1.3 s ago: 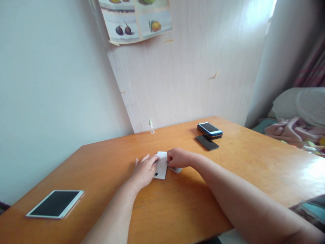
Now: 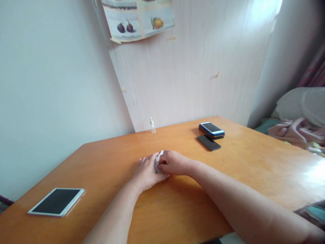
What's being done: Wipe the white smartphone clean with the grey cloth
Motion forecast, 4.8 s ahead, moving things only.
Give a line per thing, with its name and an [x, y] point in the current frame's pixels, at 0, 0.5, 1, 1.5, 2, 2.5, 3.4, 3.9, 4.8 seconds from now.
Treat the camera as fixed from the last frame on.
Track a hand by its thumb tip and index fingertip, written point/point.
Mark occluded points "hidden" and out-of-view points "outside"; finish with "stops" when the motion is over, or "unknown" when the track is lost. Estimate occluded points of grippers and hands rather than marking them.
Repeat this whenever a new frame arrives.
grey cloth: [158, 167] [156, 168] [152, 163] [164, 157] [174, 152] [178, 152] [179, 157] [177, 155] [178, 168]
left hand: [167, 176]/[160, 155] [164, 174]/[154, 153] [160, 171]/[150, 151] [160, 170]/[155, 159] [160, 169]/[156, 162] [159, 170]/[156, 162] [159, 170]/[156, 161] [159, 170]/[156, 160] [153, 162]/[153, 155]
right hand: [164, 165]/[163, 166] [162, 165]/[161, 167] [154, 169]/[153, 169] [161, 161]/[160, 163] [173, 149]/[174, 155] [179, 152]/[178, 153] [178, 152]/[178, 155] [178, 151]/[176, 152] [175, 165]/[173, 165]

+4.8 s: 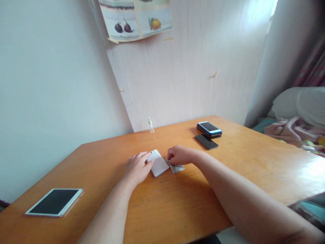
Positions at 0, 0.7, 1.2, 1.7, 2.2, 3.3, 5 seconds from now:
white smartphone: [157, 163] [161, 168] [162, 168] [158, 158] [158, 161] [164, 158] [161, 159]
grey cloth: [176, 167] [169, 152] [164, 157] [167, 152] [163, 154] hidden hidden
left hand: [151, 161]/[152, 155] [158, 171]/[160, 158] [168, 175]/[160, 160] [161, 170]/[152, 162] [159, 173]/[152, 160] [161, 171]/[152, 150] [158, 168]/[153, 157]
right hand: [173, 165]/[171, 164] [171, 152]/[168, 150] [168, 160]/[165, 161] [169, 152]/[167, 152] [165, 158]/[162, 153] [158, 163]/[156, 160] [159, 170]/[158, 161]

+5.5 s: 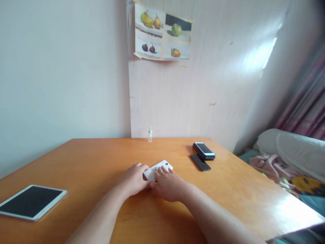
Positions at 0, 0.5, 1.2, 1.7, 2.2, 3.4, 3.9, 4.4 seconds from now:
white smartphone: [157, 170] [160, 162] [156, 154] [166, 143] [194, 152] [201, 160] [200, 160] [220, 171]
left hand: [153, 183]/[149, 175] [148, 168]/[146, 175] [147, 159]/[148, 161] [154, 161]/[154, 164] [155, 167]/[153, 170] [155, 170]/[153, 173] [154, 171]/[153, 174] [154, 172]/[152, 176]
right hand: [154, 181]/[156, 172] [171, 162]/[172, 166] [155, 165]/[155, 172] [170, 150]/[167, 154] [203, 157]/[203, 162] [203, 163]/[211, 163] [202, 168]/[208, 163] [222, 181]/[228, 176]

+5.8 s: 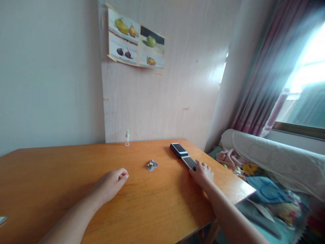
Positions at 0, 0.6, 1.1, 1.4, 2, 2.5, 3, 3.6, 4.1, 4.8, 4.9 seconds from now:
grey cloth: [152, 165] [152, 165] [150, 170] [150, 170] [149, 171] [149, 171] [149, 170] [151, 167] stops
white smartphone: [3, 220] [3, 220] [3, 220] [3, 220] outside outside [103, 180] [125, 178] [124, 179] [129, 178] [130, 178]
left hand: [127, 176]/[125, 180] [126, 175]/[125, 179] [116, 174]/[115, 177] [101, 173]/[95, 171] [26, 207]/[7, 205] [21, 216]/[17, 210] [110, 188]/[105, 172] [110, 179]/[105, 174] [124, 180]/[116, 175] [128, 192]/[125, 174] [128, 191]/[123, 174]
right hand: [192, 170]/[197, 162] [155, 163]/[156, 161] [152, 167]/[151, 168] [151, 167]/[151, 168] [149, 168]/[150, 169] [149, 170]/[147, 166] [149, 170]/[147, 169] [150, 167]/[148, 166] [153, 164]/[151, 167] [155, 162]/[153, 163] [152, 164]/[151, 165]

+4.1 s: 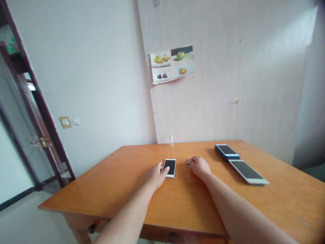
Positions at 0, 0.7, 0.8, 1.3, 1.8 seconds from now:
grey cloth: [189, 163] [191, 163] [190, 163] [186, 162] [179, 166]
white smartphone: [169, 168] [173, 168] [173, 168] [174, 169] [175, 172]
left hand: [168, 168]/[164, 164] [171, 177]/[169, 164] [171, 177]/[168, 164] [169, 178]/[165, 164] [171, 180]/[168, 165]
right hand: [193, 161]/[192, 164] [195, 159]/[193, 160] [192, 160]/[191, 162] [186, 163]/[186, 163] [180, 168]/[179, 171]

